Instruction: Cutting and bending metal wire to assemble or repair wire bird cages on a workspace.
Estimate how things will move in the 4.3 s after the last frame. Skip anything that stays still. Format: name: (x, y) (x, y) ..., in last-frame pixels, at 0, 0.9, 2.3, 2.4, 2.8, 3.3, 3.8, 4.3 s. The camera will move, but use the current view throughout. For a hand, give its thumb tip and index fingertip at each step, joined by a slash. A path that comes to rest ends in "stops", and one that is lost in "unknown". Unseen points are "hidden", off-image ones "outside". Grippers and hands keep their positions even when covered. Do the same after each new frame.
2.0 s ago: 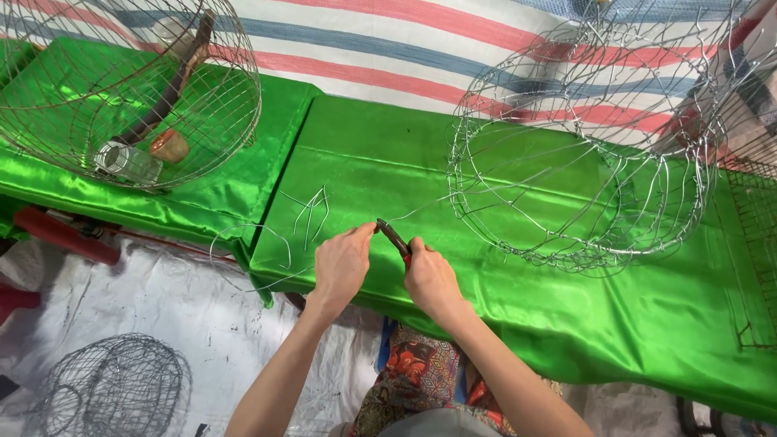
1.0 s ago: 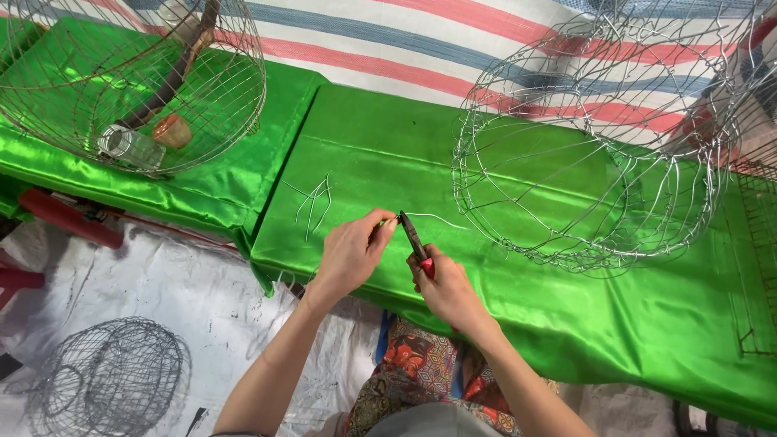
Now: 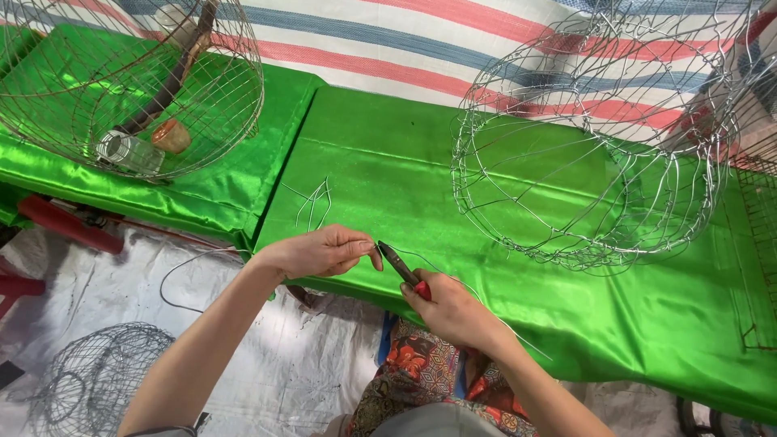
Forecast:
red-handled pliers: (418, 285) (439, 283) (475, 255) (477, 257) (472, 260) (470, 261) (480, 254) (489, 256)
long thin silver wire: (368, 244) (386, 234) (381, 226) (375, 224) (339, 209) (336, 208) (348, 217) (351, 209)
left hand: (368, 244)/(382, 264) (380, 231)/(406, 241) (375, 225)/(391, 227) (369, 225)/(386, 227) (334, 216)/(352, 213) (330, 215)/(350, 213) (343, 222)/(361, 219) (349, 219)/(365, 205)
right hand: (409, 297)/(415, 305) (422, 286)/(424, 283) (459, 258)/(463, 246) (460, 260)/(464, 248) (458, 261)/(461, 244) (458, 260)/(462, 242) (468, 253)/(471, 240) (475, 256)/(472, 256)

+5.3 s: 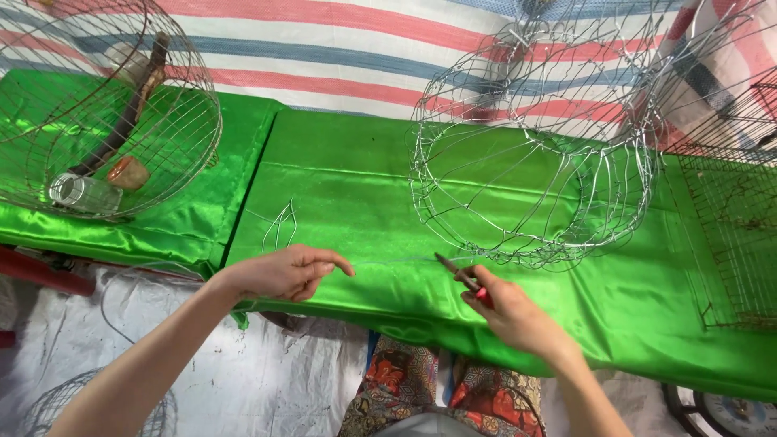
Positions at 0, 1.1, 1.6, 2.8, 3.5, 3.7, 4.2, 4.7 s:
red-handled pliers: (478, 291) (449, 291) (455, 292) (525, 283) (474, 308) (446, 300) (368, 255) (360, 244)
long thin silver wire: (338, 265) (347, 276) (345, 273) (380, 233) (417, 250) (378, 231) (290, 221) (313, 224)
left hand: (330, 271)/(352, 279) (340, 276)/(360, 289) (337, 274)/(359, 286) (377, 244)/(399, 241) (414, 252)/(432, 264) (375, 237)/(398, 244) (288, 226)/(308, 223) (311, 225)/(326, 234)
right hand: (466, 301)/(463, 293) (436, 292)/(440, 288) (441, 293)/(436, 297) (503, 278)/(496, 267) (459, 311)/(455, 304) (429, 305)/(433, 307) (357, 259)/(358, 254) (355, 250)/(356, 247)

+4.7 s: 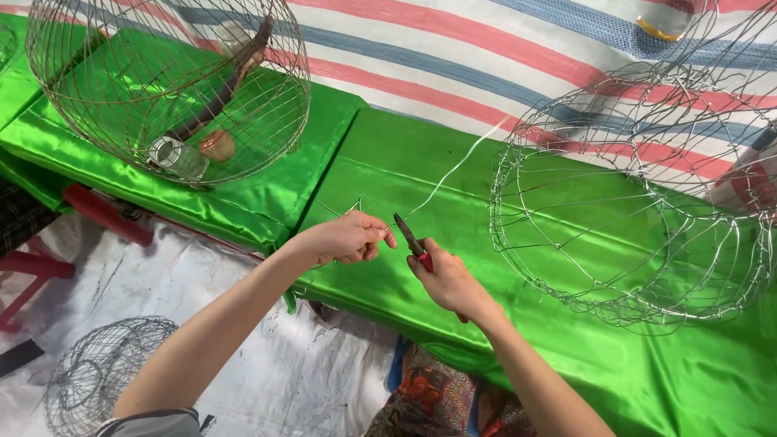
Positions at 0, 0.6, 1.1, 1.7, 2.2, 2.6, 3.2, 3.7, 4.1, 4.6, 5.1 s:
red-handled pliers: (422, 257) (424, 269) (424, 272) (407, 278) (400, 279) (398, 277) (396, 288) (402, 284) (406, 284) (410, 283) (392, 284)
long thin silver wire: (384, 229) (386, 242) (391, 240) (367, 247) (361, 243) (361, 237) (355, 245) (361, 245) (364, 245) (367, 245) (348, 242)
left hand: (382, 231)/(394, 242) (382, 244)/(394, 255) (387, 245)/(378, 256) (362, 246)/(362, 262) (355, 248)/(359, 254) (358, 241)/(341, 250) (343, 244)/(352, 245) (353, 245)/(370, 242) (357, 246)/(375, 244) (362, 247)/(380, 244) (344, 248)/(360, 256)
right hand: (417, 263)/(416, 260) (416, 279)/(418, 269) (418, 283)/(422, 280) (396, 287)/(404, 292) (395, 291)/(395, 294) (388, 286)/(384, 293) (376, 292)/(381, 308) (388, 293)/(390, 292) (391, 294)/(393, 295) (398, 291)/(399, 295) (384, 292)/(383, 287)

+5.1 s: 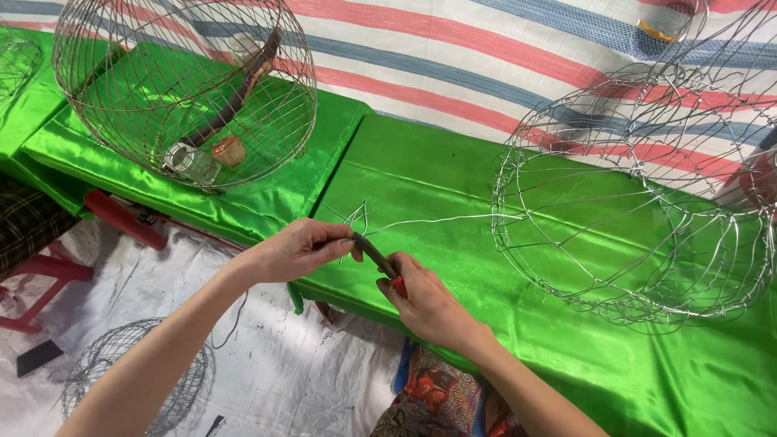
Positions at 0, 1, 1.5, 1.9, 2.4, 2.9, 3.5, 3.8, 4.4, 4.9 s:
red-handled pliers: (396, 280) (392, 261) (405, 252) (420, 245) (426, 251) (424, 255) (426, 252) (428, 254) (444, 262) (507, 297)
long thin silver wire: (352, 239) (352, 227) (364, 218) (375, 214) (375, 218) (372, 220) (375, 218) (374, 214) (385, 218) (435, 231)
left hand: (349, 244)/(364, 252) (350, 230)/(354, 249) (360, 221)/(368, 237) (370, 219)/(382, 230) (369, 223)/(387, 229) (365, 225)/(385, 231) (370, 222)/(394, 225) (366, 221)/(394, 225) (378, 224)/(401, 234) (425, 241)/(449, 260)
right hand: (388, 288)/(387, 283) (386, 267)/(386, 268) (395, 255)/(399, 253) (410, 249)/(415, 248) (414, 257)/(422, 257) (410, 259)/(423, 271) (412, 259)/(418, 275) (406, 257)/(414, 281) (427, 265)/(435, 281) (471, 292)/(486, 323)

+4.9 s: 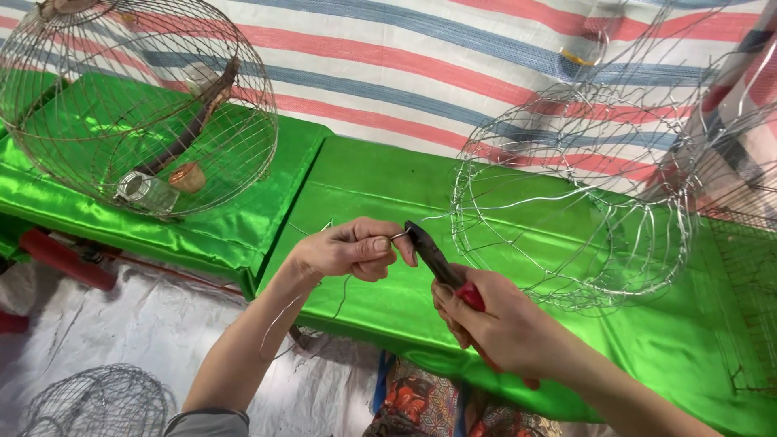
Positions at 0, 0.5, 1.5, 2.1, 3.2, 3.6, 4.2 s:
red-handled pliers: (464, 293) (522, 301) (493, 296) (457, 284) (434, 271) (429, 257) (428, 266)
long thin silver wire: (395, 237) (455, 231) (441, 233) (404, 222) (362, 209) stops
left hand: (386, 247)/(410, 263) (447, 239)/(455, 262) (432, 242)/(441, 264) (398, 226)/(395, 261) (361, 211)/(353, 249) (367, 220)/(358, 256) (364, 217)/(355, 251)
right hand: (432, 291)/(448, 319) (493, 304)/(498, 318) (465, 298)/(472, 307) (432, 284)/(441, 298) (413, 274)/(413, 279) (411, 257)/(420, 246) (412, 266)/(421, 256)

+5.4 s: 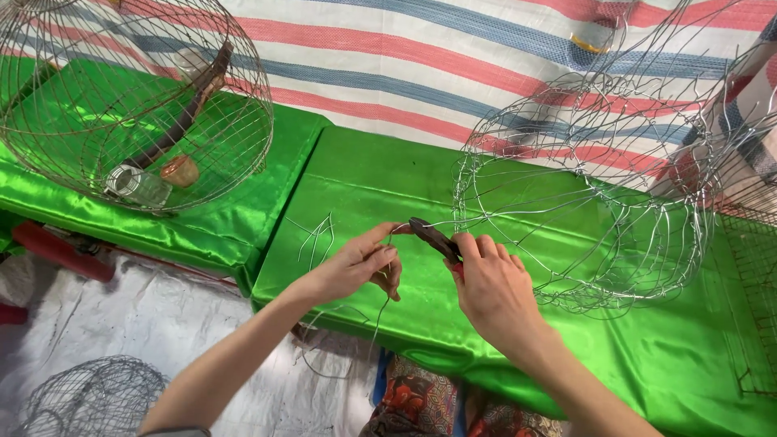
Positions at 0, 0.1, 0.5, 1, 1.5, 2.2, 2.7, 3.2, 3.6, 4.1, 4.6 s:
red-handled pliers: (456, 256) (457, 256) (470, 259) (496, 289) (483, 285) (458, 295) (461, 298) (451, 298) (447, 296) (448, 297) (434, 298)
long thin silver wire: (393, 231) (393, 227) (402, 247) (415, 293) (419, 281) (409, 279) (410, 281) (401, 282) (396, 280) (395, 280) (381, 276)
left hand: (394, 250)/(415, 224) (391, 248)/(411, 220) (398, 258)/(421, 249) (413, 305)/(436, 300) (415, 289)/(430, 291) (411, 284)/(424, 296) (411, 285)/(417, 300) (397, 285)/(409, 298) (394, 284)/(406, 296) (391, 283)/(407, 294) (378, 281)/(390, 295)
right hand: (452, 264)/(458, 246) (454, 266)/(459, 247) (472, 276)/(477, 266) (490, 302)/(502, 302) (478, 303)/(486, 297) (461, 305)/(463, 296) (457, 306)/(465, 310) (441, 309)/(450, 319) (451, 309)/(457, 304) (445, 307)/(450, 309) (435, 307)/(438, 304)

